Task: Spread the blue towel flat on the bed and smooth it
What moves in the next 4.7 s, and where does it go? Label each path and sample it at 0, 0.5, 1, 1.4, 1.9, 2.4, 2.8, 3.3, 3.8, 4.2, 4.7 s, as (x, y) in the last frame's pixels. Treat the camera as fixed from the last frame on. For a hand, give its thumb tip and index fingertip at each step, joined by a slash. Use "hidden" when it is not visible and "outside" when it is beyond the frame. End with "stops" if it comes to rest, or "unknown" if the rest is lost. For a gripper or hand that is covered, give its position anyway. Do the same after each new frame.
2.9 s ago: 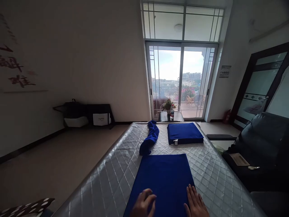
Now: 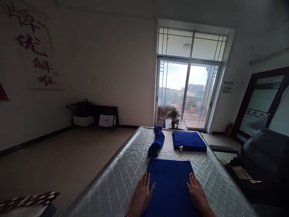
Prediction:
blue towel: (169, 187) (169, 187) (169, 187) (169, 187) (169, 187) (169, 187) (169, 187) (169, 187) (169, 187) (169, 187) (169, 180)
right hand: (188, 185)/(189, 175) (188, 185)/(187, 176) (186, 175)/(187, 168) (186, 173)/(187, 166) (186, 171)/(187, 164) (185, 169)/(187, 163) (185, 169)/(186, 162) (186, 170)/(186, 163) (185, 169)/(186, 162) (184, 168)/(184, 162) (190, 160)/(189, 160)

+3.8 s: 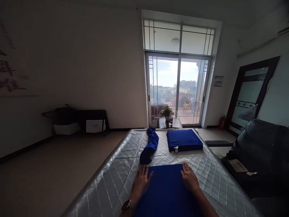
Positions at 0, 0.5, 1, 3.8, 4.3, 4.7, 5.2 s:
left hand: (151, 174)/(148, 166) (150, 174)/(146, 166) (139, 169)/(141, 168) (148, 168)/(147, 168) (147, 167)/(145, 168) (146, 166)/(143, 167) (185, 174)/(185, 168)
right hand: (182, 172)/(182, 164) (180, 172)/(180, 164) (186, 162)/(185, 162) (188, 166)/(187, 167) (187, 164)/(185, 164) (184, 168)/(182, 164) (185, 172)/(183, 164)

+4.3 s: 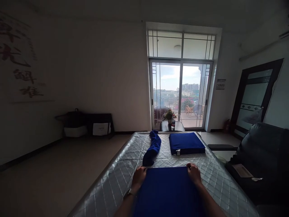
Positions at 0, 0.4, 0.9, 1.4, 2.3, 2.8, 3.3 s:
left hand: (149, 169)/(147, 169) (149, 167)/(146, 169) (186, 176)/(186, 171) (154, 174)/(150, 166) (155, 174)/(149, 167) (188, 177)/(185, 168) (156, 178)/(153, 170)
right hand: (189, 167)/(187, 166) (186, 171)/(184, 166) (187, 174)/(185, 166) (187, 172)/(185, 166) (183, 176)/(185, 167) (185, 178)/(185, 168) (184, 176)/(185, 168)

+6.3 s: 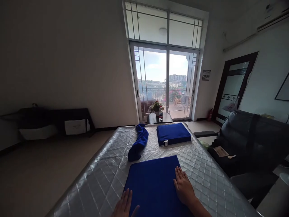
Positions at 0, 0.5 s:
left hand: (136, 206)/(134, 189) (145, 203)/(141, 186)
right hand: (175, 179)/(174, 168) (175, 196)/(177, 182)

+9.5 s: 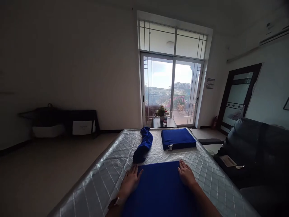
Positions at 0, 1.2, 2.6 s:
right hand: (179, 169)/(179, 162) (179, 169)/(180, 162) (180, 178)/(179, 168)

